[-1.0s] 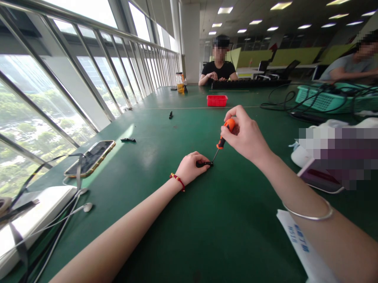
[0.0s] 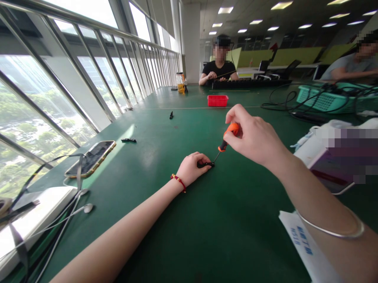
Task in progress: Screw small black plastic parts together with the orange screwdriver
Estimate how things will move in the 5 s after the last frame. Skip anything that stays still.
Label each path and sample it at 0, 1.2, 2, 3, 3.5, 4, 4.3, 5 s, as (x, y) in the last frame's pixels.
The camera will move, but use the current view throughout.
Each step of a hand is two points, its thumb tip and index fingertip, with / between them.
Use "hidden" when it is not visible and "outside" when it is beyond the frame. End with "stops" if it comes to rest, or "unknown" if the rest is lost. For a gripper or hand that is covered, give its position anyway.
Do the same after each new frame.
right hand: (228, 133)/(225, 125) (220, 129)/(229, 141) (223, 133)/(227, 129) (223, 132)/(225, 127) (231, 131)/(226, 124) (226, 130)/(226, 130) (226, 133)/(226, 127) (227, 132)/(229, 132)

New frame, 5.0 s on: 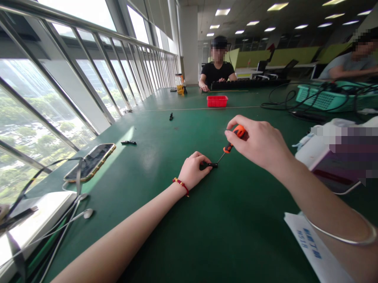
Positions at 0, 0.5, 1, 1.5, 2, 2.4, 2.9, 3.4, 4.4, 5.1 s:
orange and black screwdriver: (232, 142) (233, 144) (231, 143) (232, 145) (231, 144) (230, 143) (231, 145) (227, 143) (223, 144) (223, 144)
right hand: (229, 133)/(231, 132) (231, 134)/(231, 134) (231, 134)/(232, 132) (229, 135)/(230, 137) (228, 135)/(230, 130) (226, 133)/(232, 135) (227, 137)/(227, 129) (225, 138)/(228, 137) (219, 139)/(224, 142) (218, 140)/(224, 143)

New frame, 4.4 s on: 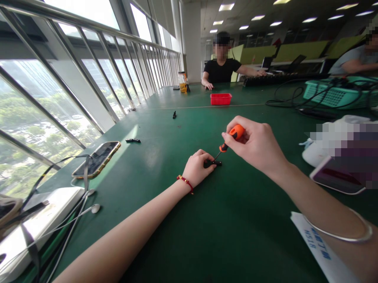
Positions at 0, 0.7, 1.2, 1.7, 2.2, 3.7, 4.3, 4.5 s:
orange and black screwdriver: (229, 141) (228, 141) (229, 141) (229, 142) (218, 140) (226, 142) stops
right hand: (225, 136)/(229, 139) (224, 137)/(229, 140) (224, 137)/(229, 140) (223, 137)/(229, 140) (213, 128)/(218, 133) (222, 135)/(219, 127) (216, 138)/(223, 138) (219, 134)/(221, 132)

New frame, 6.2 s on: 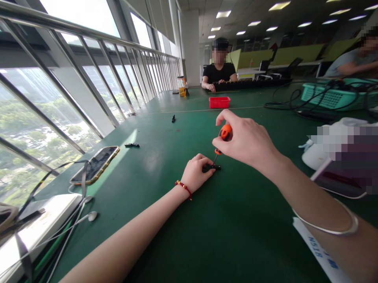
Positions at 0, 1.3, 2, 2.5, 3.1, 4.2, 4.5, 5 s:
orange and black screwdriver: (221, 142) (219, 144) (220, 146) (219, 141) (214, 142) (222, 158) stops
left hand: (213, 171)/(214, 168) (213, 171)/(214, 169) (213, 171)/(214, 168) (212, 171)/(213, 168) (212, 171)/(213, 168) (216, 164)/(215, 164) stops
right hand: (217, 137)/(217, 130) (207, 134)/(220, 139) (207, 136)/(219, 139) (212, 133)/(217, 134) (204, 136)/(214, 143) (219, 166)/(221, 164) stops

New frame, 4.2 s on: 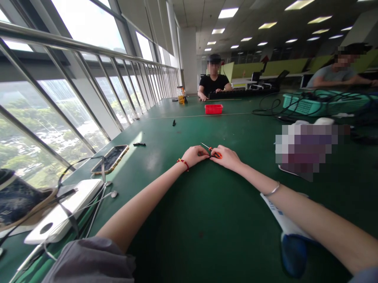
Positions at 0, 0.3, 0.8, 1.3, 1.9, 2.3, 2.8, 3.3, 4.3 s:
orange and black screwdriver: (213, 153) (212, 152) (212, 152) (212, 151) (223, 145) (223, 147) (222, 147) stops
small black plastic part: (209, 157) (208, 156) (208, 155) (207, 155) (203, 152) stops
left hand: (209, 157)/(208, 157) (209, 156)/(209, 157) (208, 155)/(209, 156) (207, 156)/(209, 157) (202, 153)/(203, 153) stops
right hand: (211, 159)/(213, 157) (211, 158)/(212, 157) (211, 157)/(211, 156) (211, 157)/(211, 156) (219, 144)/(225, 146) (218, 146)/(224, 146) (217, 146)/(223, 147) (217, 150)/(223, 143) (216, 149)/(224, 139)

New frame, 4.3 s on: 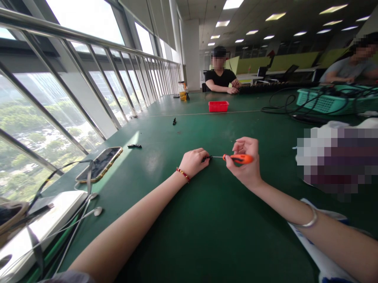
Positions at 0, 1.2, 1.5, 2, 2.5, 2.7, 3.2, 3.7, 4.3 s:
orange and black screwdriver: (234, 159) (227, 158) (225, 157) (219, 156) (221, 157) (227, 151) (226, 153) stops
small black plastic part: (207, 159) (208, 157) (208, 158) (208, 158) (208, 158) (208, 158) (204, 161) (138, 163) (138, 163)
left hand: (208, 159)/(208, 159) (209, 157)/(210, 157) (204, 151)/(203, 153) (156, 155)/(155, 156) (170, 154)/(169, 155) (200, 161)/(201, 161) (206, 163)/(207, 163) (140, 162)/(138, 164) (136, 163)/(135, 162)
right hand: (226, 157)/(236, 144) (222, 161)/(219, 159) (222, 162)/(218, 157) (216, 166)/(213, 156) (219, 164)/(215, 156) (224, 157)/(220, 149) (223, 158)/(220, 151) (221, 161)/(218, 154) (221, 161)/(218, 154)

